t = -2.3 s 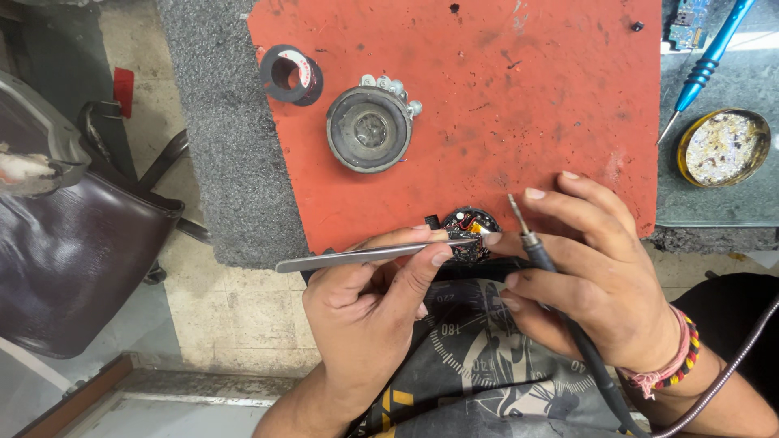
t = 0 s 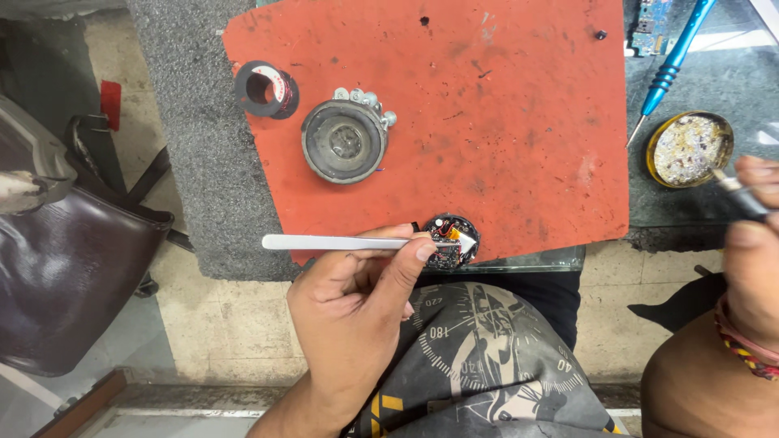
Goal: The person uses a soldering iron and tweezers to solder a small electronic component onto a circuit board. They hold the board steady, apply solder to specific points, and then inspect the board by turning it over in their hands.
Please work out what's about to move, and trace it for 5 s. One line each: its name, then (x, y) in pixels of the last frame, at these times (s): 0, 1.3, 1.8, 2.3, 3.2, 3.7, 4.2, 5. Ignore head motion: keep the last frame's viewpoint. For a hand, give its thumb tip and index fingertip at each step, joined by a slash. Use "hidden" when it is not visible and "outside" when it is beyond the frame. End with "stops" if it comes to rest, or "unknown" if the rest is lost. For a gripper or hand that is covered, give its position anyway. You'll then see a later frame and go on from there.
black-handled soldering iron: (755, 209) (735, 226) (608, 291) (588, 295) (600, 286) (592, 286) (586, 291) (607, 283)
right hand: (730, 224)/(747, 207) (734, 256)/(732, 244) (564, 281)/(589, 269) (534, 285)/(561, 269) (554, 275)/(580, 264) (546, 277)/(570, 263) (533, 282)/(557, 263) (569, 278)/(588, 269)

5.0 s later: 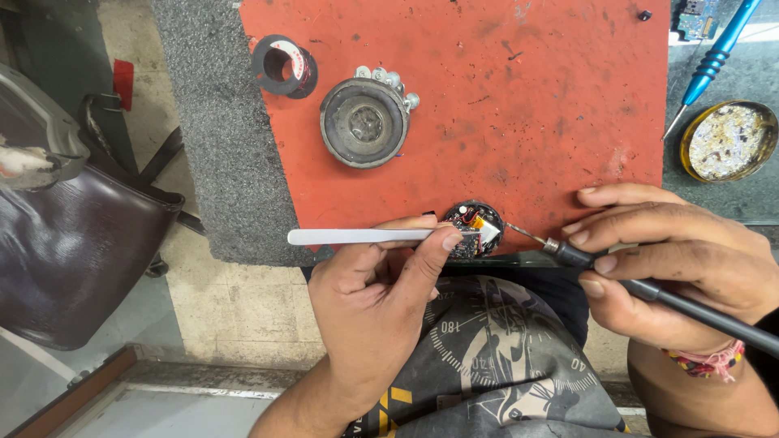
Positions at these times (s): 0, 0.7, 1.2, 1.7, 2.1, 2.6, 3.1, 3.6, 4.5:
black-handled soldering iron: (628, 281) (751, 227) (752, 208) (754, 202) (776, 186) (610, 302) (602, 295) (603, 295) (608, 292)
right hand: (587, 275)/(608, 266) (736, 236)/(741, 234) (732, 202)/(748, 211) (732, 198)/(750, 202) (776, 222)/(770, 175) (554, 273)/(592, 272) (550, 269)/(585, 267) (550, 269)/(583, 266) (556, 270)/(589, 263)

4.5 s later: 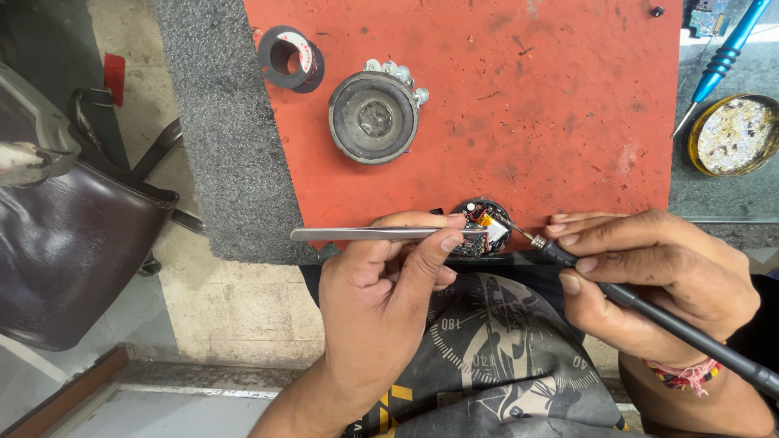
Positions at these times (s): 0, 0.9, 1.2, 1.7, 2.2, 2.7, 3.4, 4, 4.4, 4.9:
black-handled soldering iron: (613, 290) (619, 284) (619, 282) (620, 280) (617, 283) (640, 275) (640, 273) (658, 272) (778, 180) (749, 182)
right hand: (561, 268)/(594, 261) (565, 260)/(598, 257) (569, 259)/(597, 254) (574, 256)/(602, 249) (561, 257)/(591, 254) (596, 252)/(615, 250) (598, 244)/(613, 245) (637, 259)/(654, 254) (777, 213)/(772, 192) (743, 188)/(759, 179)

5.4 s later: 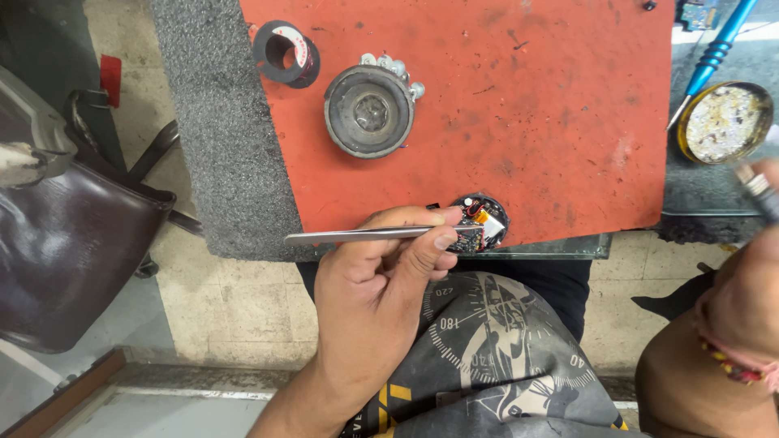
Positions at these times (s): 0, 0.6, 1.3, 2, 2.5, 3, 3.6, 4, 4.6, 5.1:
black-handled soldering iron: (764, 197) (622, 287) (613, 281) (613, 282) (620, 282) (620, 281) (621, 280) (634, 279) (769, 171) (763, 160)
right hand: (753, 244)/(733, 227) (572, 263)/(605, 261) (561, 259)/(598, 259) (561, 260)/(598, 261) (569, 262)/(603, 258) (567, 259)/(602, 256) (568, 258)/(603, 254) (593, 256)/(627, 256) (764, 181)/(770, 183) (751, 173)/(762, 177)

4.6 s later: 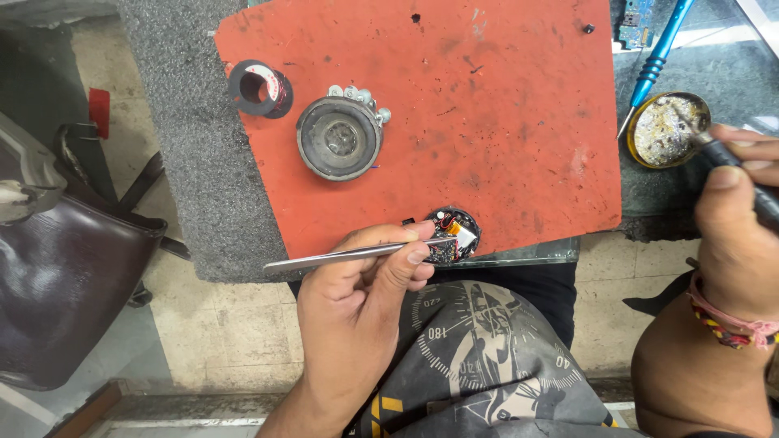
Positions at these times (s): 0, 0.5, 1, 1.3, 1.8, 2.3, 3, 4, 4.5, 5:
silver metal tweezers: (360, 253) (360, 252) (360, 252) (360, 252) (362, 252) (365, 254) (376, 255) stops
black-handled soldering iron: (730, 168) (724, 159) (725, 158) (726, 159) (744, 152) (718, 211) (604, 280) (594, 281) (601, 279) (601, 279)
left hand: (417, 251)/(417, 229) (414, 250)/(415, 232) (414, 252)/(415, 232) (414, 252)/(415, 231) (418, 250)/(419, 229) (423, 252)/(425, 227) (432, 254)/(435, 227) stops
right hand: (726, 178)/(733, 180) (714, 171)/(725, 174) (712, 164)/(725, 167) (716, 158)/(724, 163) outside/(739, 172) (759, 229)/(730, 220) (557, 258)/(594, 257) (545, 263)/(577, 261) (552, 262)/(583, 258) (553, 259)/(587, 259)

